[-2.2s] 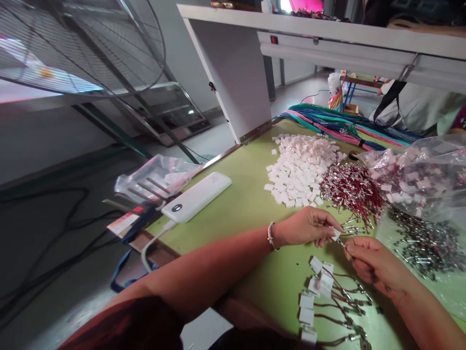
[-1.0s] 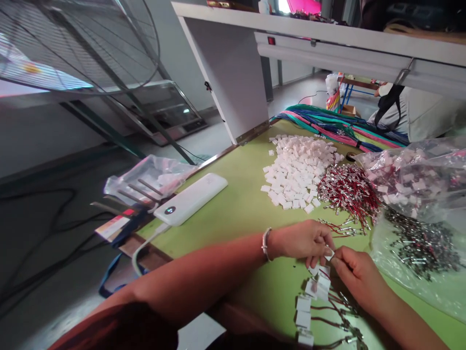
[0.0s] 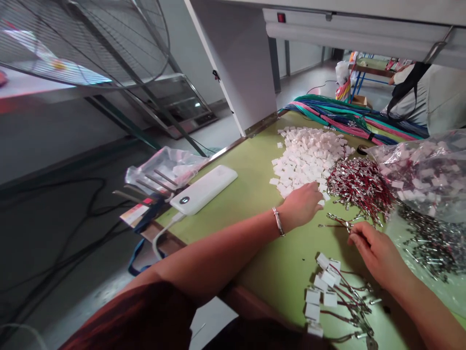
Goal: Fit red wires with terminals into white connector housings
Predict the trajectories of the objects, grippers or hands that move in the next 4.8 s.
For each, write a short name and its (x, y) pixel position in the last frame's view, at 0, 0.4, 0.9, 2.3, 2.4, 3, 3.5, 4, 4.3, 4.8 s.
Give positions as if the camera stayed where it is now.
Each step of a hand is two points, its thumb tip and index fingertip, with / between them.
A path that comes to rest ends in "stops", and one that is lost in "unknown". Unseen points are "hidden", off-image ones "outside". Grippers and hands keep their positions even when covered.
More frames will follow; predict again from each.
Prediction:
white connector housing: (321, 202) (326, 205) (334, 232) (344, 228) (342, 226) (343, 235) (332, 251) stops
white connector housing: hidden hidden hidden hidden hidden hidden (330, 201) (328, 199) (328, 203) (335, 213)
red wire with terminals: (349, 229) (354, 229) (350, 231) (353, 232) (351, 230) (350, 238) (350, 265) stops
red wire with terminals: hidden hidden hidden hidden hidden hidden (337, 225) (347, 223) (349, 226) (353, 227)
left hand: (322, 208)/(319, 204) (332, 211)/(339, 208) (350, 228)/(344, 234) (347, 226)/(344, 226) (346, 223)/(341, 224) (344, 227)/(344, 228) (331, 203)/(331, 197) (330, 203)/(330, 198) (330, 206)/(329, 202) (335, 217)/(336, 211)
right hand: (352, 235)/(351, 241) (355, 232)/(354, 241) (352, 236)/(351, 246) (350, 238)/(351, 250) (350, 237)/(351, 249) (349, 238)/(348, 250) (346, 229)/(340, 227) (353, 232)/(350, 232) (354, 231)/(352, 236) (358, 233)/(352, 239)

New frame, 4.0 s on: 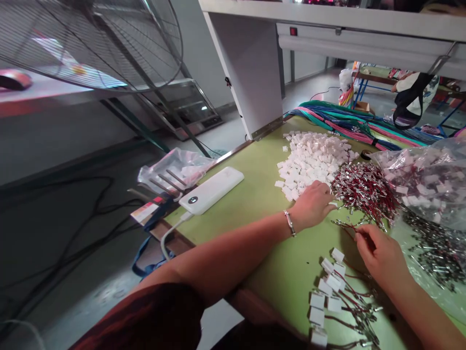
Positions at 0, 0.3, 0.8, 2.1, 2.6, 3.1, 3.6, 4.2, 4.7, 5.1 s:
white connector housing: (333, 203) (333, 207) (341, 217) (340, 254) (339, 253) (339, 253) (339, 253) (339, 253) (339, 253) hidden
white connector housing: hidden hidden hidden hidden hidden (318, 207) (327, 210) (345, 227) (346, 242) (349, 242)
red wire with terminals: (352, 227) (354, 231) (359, 232) (352, 260) (354, 269) (354, 269) (354, 269) (354, 269) hidden hidden
red wire with terminals: hidden hidden hidden hidden (346, 226) (353, 231) (357, 232) (355, 249) (356, 253) (356, 248)
left hand: (335, 207)/(335, 202) (335, 210)/(334, 206) (341, 221)/(342, 215) (332, 208)/(334, 204) (321, 210)/(322, 214) (324, 211)/(320, 208) (329, 212)/(329, 213) (347, 231)/(351, 230) (343, 235)/(355, 249) (353, 248)/(355, 248)
right hand: (358, 237)/(356, 236) (360, 235)/(357, 241) (363, 238)/(358, 244) (351, 256)/(356, 272) (352, 235)/(352, 240) (357, 234)/(355, 239) (365, 235)/(362, 245) (353, 244)/(359, 257) (352, 253)/(361, 263) (353, 247)/(362, 263)

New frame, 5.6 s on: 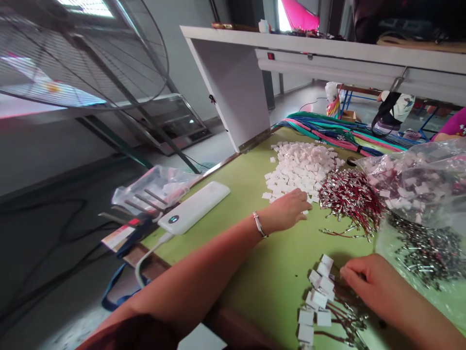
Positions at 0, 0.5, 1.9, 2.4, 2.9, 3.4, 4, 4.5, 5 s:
white connector housing: hidden (309, 208) (328, 229) (328, 229) (333, 237) (334, 246) (327, 260) stops
white connector housing: hidden hidden hidden hidden hidden hidden hidden (317, 209) (331, 229)
red wire with terminals: (344, 265) (344, 274) hidden hidden hidden hidden hidden hidden hidden
red wire with terminals: (335, 233) (337, 235) (337, 247) (342, 247) (345, 250) (342, 252) (343, 263) (344, 272) hidden
red wire with terminals: hidden hidden (343, 233) (343, 233) (343, 233) (343, 233) (331, 240) (349, 235) (351, 239)
left hand: (308, 215)/(310, 212) (309, 214)/(313, 208) (331, 228)/(328, 225) (331, 230)/(327, 225) (334, 242)/(334, 235) (343, 252)/(336, 251) (313, 209)/(309, 207) (318, 213)/(324, 207) (331, 231)/(334, 226)
right hand: (342, 268)/(356, 290) (347, 238)/(346, 242) (336, 246)/(338, 264) (340, 242)/(345, 261) (343, 242)/(347, 259) (340, 254)/(348, 271) (340, 241)/(338, 247) (350, 237)/(349, 245) (352, 240)/(350, 246)

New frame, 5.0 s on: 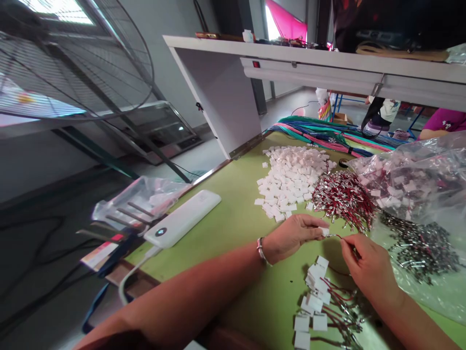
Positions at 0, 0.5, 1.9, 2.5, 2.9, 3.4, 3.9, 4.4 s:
white connector housing: (324, 231) (324, 232) (326, 244) (331, 241) (319, 274) (322, 277) (325, 280) (325, 280)
red wire with terminals: (344, 240) (344, 242) (336, 249) (337, 246) (341, 276) (345, 291) stops
left hand: (324, 233)/(327, 228) (326, 239)/(329, 228) (331, 253)/(329, 245) (336, 241)/(328, 240) (333, 266)/(333, 269) (340, 291)/(333, 303) (326, 240)/(328, 249) (326, 238)/(326, 247)
right hand: (345, 240)/(344, 247) (345, 243)/(344, 249) (334, 252)/(336, 265) (333, 248)/(335, 261) (352, 266)/(366, 287) (361, 210)/(355, 200) (353, 210)/(352, 211) (346, 202)/(345, 206)

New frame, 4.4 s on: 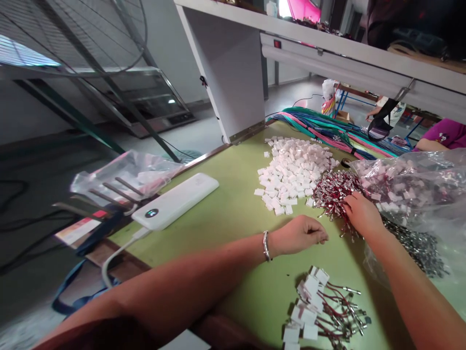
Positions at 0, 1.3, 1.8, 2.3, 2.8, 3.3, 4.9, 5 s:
red wire with terminals: hidden (323, 222) (320, 221) (324, 233) (324, 233) (324, 237) (323, 255) (323, 255)
small metal terminal: hidden hidden hidden (356, 246) (339, 241) (336, 242) (338, 262) (338, 262)
clear plastic bag of metal terminals: (421, 251) (421, 251) (421, 251) (421, 251) (421, 251) (421, 251) (427, 263) (429, 265)
left hand: (326, 237)/(326, 245) (330, 226)/(325, 239) (331, 227)/(326, 237) (334, 237)/(322, 250) (333, 238)/(322, 253) (331, 242)/(320, 254) (325, 245)/(330, 253) (324, 245)/(330, 253)
right hand: (347, 204)/(346, 207) (387, 246)/(379, 237) (396, 264)/(391, 265) (364, 251)/(359, 253) (344, 247)/(338, 248) (342, 248)/(337, 250) outside (457, 235)/(461, 241)

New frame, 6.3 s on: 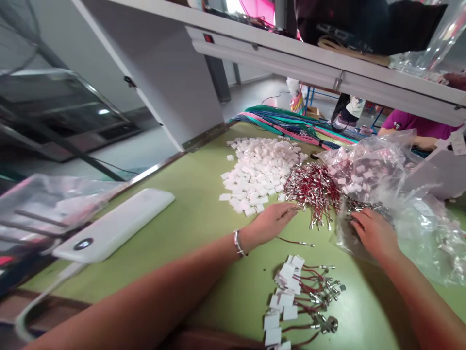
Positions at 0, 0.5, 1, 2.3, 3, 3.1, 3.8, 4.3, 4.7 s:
red wire with terminals: (294, 208) (285, 214) (292, 223) (292, 238) (292, 238) (292, 238) hidden hidden hidden
red wire with terminals: hidden hidden hidden (287, 209) (299, 224) (298, 225) (298, 235) (295, 243) (295, 243)
left hand: (296, 211)/(302, 211) (294, 216)/(297, 223) (300, 225)/(296, 236) (291, 210)/(293, 220) (301, 223)/(302, 231) (301, 224)/(301, 233) (301, 234)/(302, 233) (297, 219)/(293, 220) (298, 222)/(300, 234)
right hand: (354, 221)/(350, 221) (351, 214)/(351, 220) (306, 223)/(302, 227) (353, 223)/(354, 228) (309, 225)/(303, 229) (310, 224)/(305, 229) (342, 217)/(342, 226) (347, 217)/(349, 220) (330, 220)/(329, 222)

